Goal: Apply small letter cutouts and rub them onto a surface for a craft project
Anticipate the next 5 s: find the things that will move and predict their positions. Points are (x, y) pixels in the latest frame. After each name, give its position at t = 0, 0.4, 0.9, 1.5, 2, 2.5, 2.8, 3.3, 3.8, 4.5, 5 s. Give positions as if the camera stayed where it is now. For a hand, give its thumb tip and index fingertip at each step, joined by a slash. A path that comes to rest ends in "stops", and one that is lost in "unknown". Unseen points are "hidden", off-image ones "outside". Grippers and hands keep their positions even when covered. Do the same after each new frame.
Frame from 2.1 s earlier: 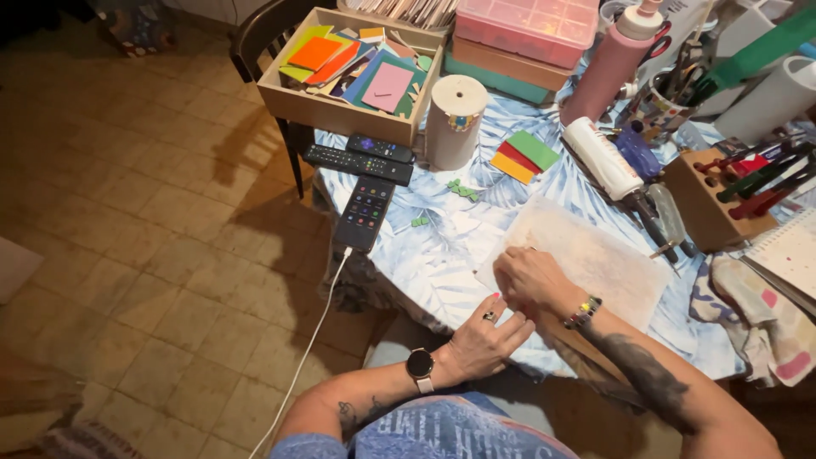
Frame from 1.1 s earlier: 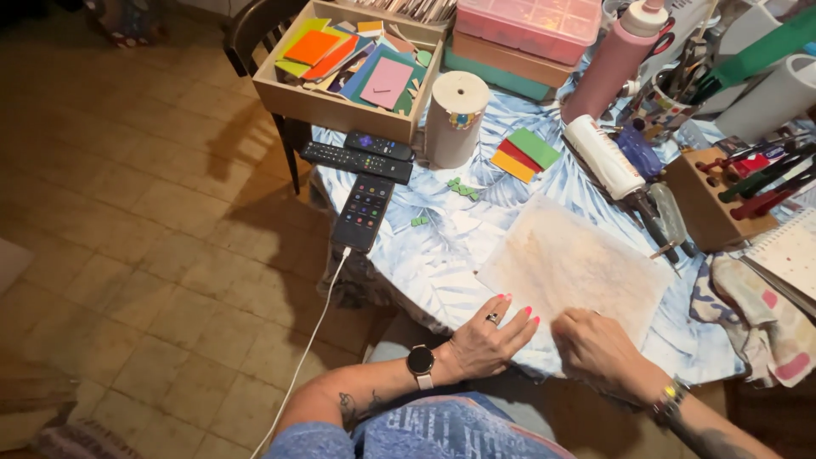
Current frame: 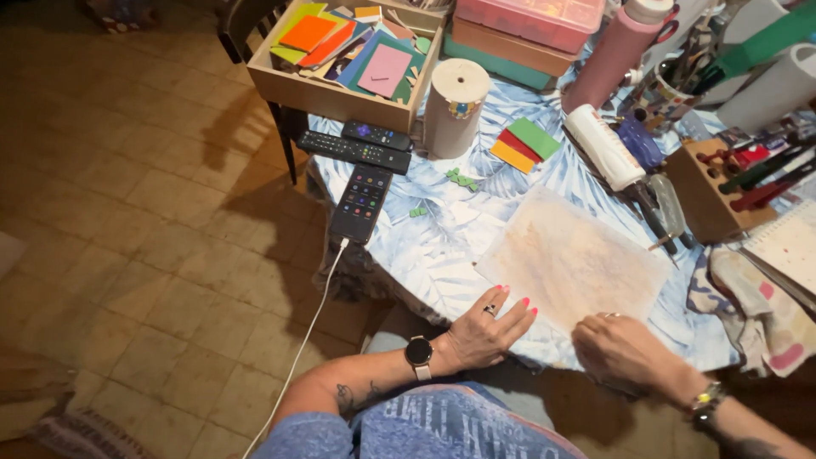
left hand: (505, 341)/(533, 311) (517, 338)/(537, 314) (523, 340)/(546, 314) (526, 339)/(546, 314) (522, 339)/(543, 316) (519, 338)/(537, 315) (507, 347)/(538, 312) (506, 345)/(540, 313) (511, 340)/(535, 314) (504, 350)/(536, 310) (500, 329)/(527, 301)
right hand: (576, 344)/(586, 349) (545, 231)/(547, 246) (541, 225)/(535, 246) (549, 228)/(550, 249) (533, 256)/(534, 268) (509, 268)/(515, 265) (559, 325)/(569, 336) (542, 312)/(550, 309) (531, 305)/(532, 298) (514, 237)/(538, 244) (478, 214)/(474, 211)

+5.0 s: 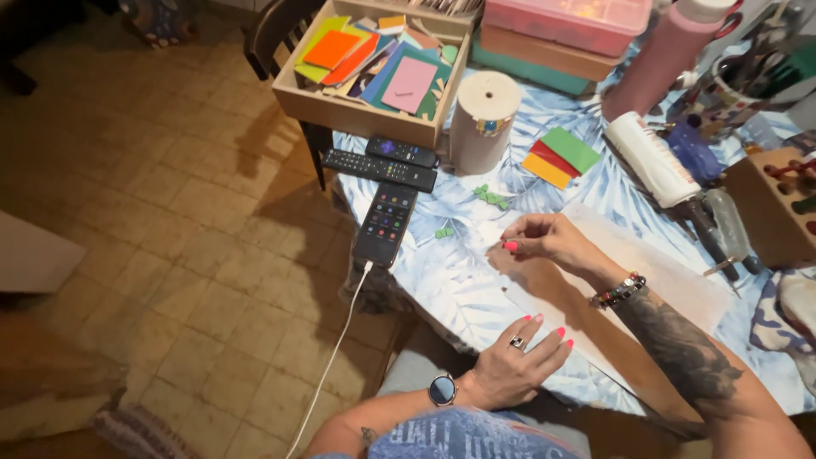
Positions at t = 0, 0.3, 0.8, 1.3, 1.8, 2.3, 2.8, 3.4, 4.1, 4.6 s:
left hand: (535, 371)/(565, 345) (541, 356)/(557, 343) (537, 345)/(548, 335) (538, 340)/(545, 331) (535, 336)/(541, 329) (534, 339)/(541, 329) (534, 340)/(543, 330) (536, 335)/(542, 330) (545, 363)/(556, 348) (570, 327)/(558, 282)
right hand: (510, 245)/(506, 241) (478, 246)/(478, 236) (458, 233)/(453, 225) (463, 238)/(461, 224) (457, 235)/(453, 224) (455, 235)/(453, 222) (467, 232)/(462, 219) (508, 202)/(506, 195) (474, 209)/(481, 201) (573, 284)/(580, 269)

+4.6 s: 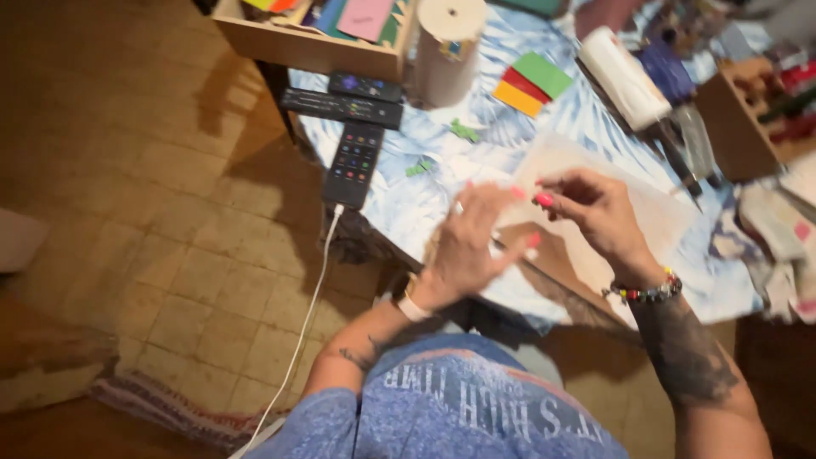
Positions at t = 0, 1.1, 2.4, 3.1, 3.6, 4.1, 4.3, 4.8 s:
left hand: (531, 240)/(519, 196) (556, 240)/(559, 214) (543, 340)/(548, 277) (546, 346)/(546, 276) (547, 346)/(547, 275) (547, 345)/(546, 277) (546, 348)/(545, 277) (539, 341)/(547, 279)
right hand: (536, 200)/(543, 185) (562, 222)/(560, 237) (572, 282)/(581, 285) (568, 281)/(581, 285) (569, 275)/(577, 281) (544, 241)/(543, 239) (580, 288)/(589, 294) (573, 289)/(577, 283)

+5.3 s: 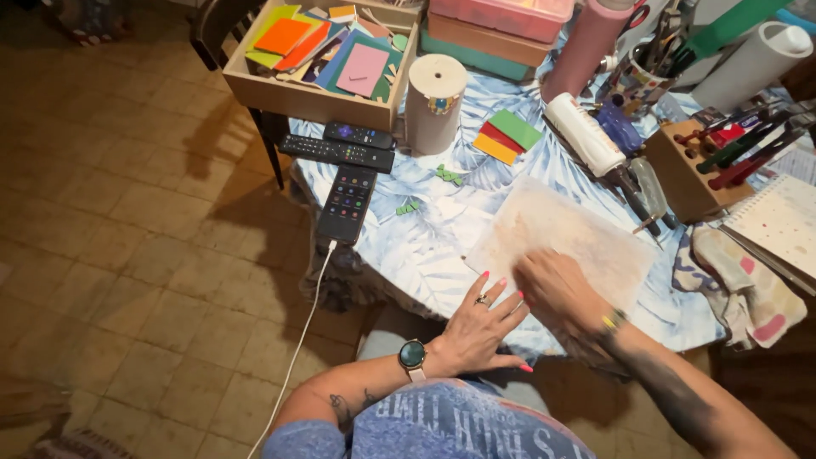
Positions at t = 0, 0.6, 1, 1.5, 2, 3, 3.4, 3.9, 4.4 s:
left hand: (526, 367)/(529, 306) (520, 250)/(536, 215) (516, 249)/(547, 224) (523, 258)/(539, 236) (532, 261)/(535, 243) (538, 360)/(536, 306) (531, 364)/(537, 309) (536, 373)/(538, 307) (534, 372)/(538, 303)
right hand: (522, 281)/(525, 276) (539, 239)/(526, 251) (534, 235)/(521, 252) (550, 230)/(532, 246) (537, 235)/(535, 255) (559, 307)/(561, 301) (510, 253)/(521, 255) (539, 294)/(545, 290) (560, 316)/(566, 315)

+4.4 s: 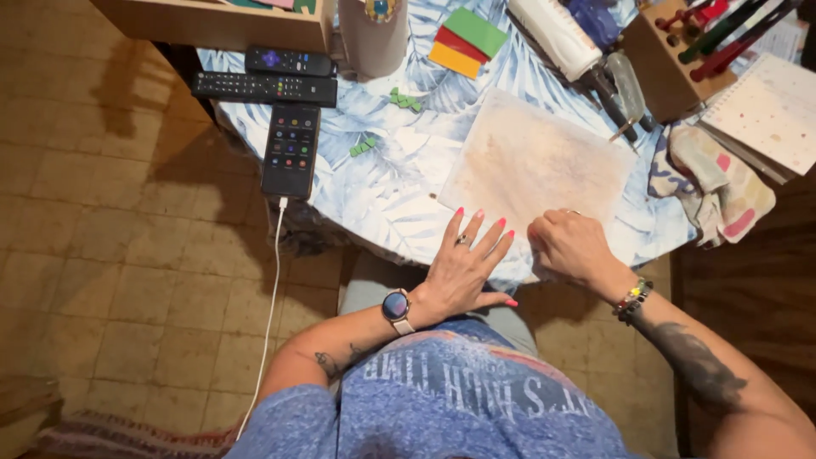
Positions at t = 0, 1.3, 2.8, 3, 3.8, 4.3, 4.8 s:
left hand: (514, 304)/(514, 235) (509, 298)/(510, 234) (506, 213)/(517, 190) (510, 217)/(514, 195) (508, 280)/(501, 226) (504, 281)/(499, 226) (496, 214)/(506, 185)
right hand: (537, 241)/(543, 239) (508, 211)/(516, 206) (520, 194)/(516, 220) (521, 198)/(516, 223) (525, 224)/(530, 218) (556, 256)/(558, 247) (506, 204)/(504, 218)

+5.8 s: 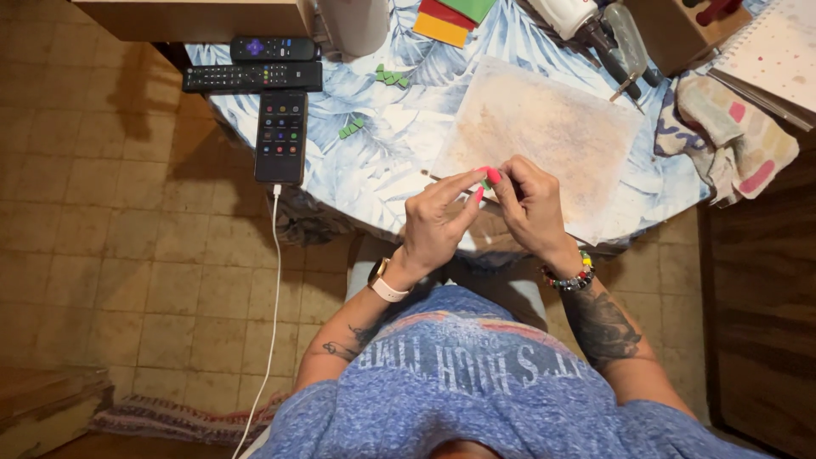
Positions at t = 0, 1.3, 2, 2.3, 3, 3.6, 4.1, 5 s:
small green cutout piece: (486, 182) hidden hidden hidden hidden (501, 175) (486, 174) (468, 178)
left hand: (484, 192)/(488, 170) (484, 210)/(484, 188) (500, 257)/(483, 198) (501, 261)/(487, 193) (497, 262)/(487, 196) (492, 198)/(494, 158) (480, 182)/(491, 159) (477, 190)/(478, 157)
right hand: (491, 170)/(497, 188) (497, 180)/(501, 191) (481, 174)/(484, 166) (506, 201)/(508, 189) (459, 148)/(464, 144) (507, 173)/(501, 188) (498, 173)/(493, 193) (471, 173)/(468, 194)

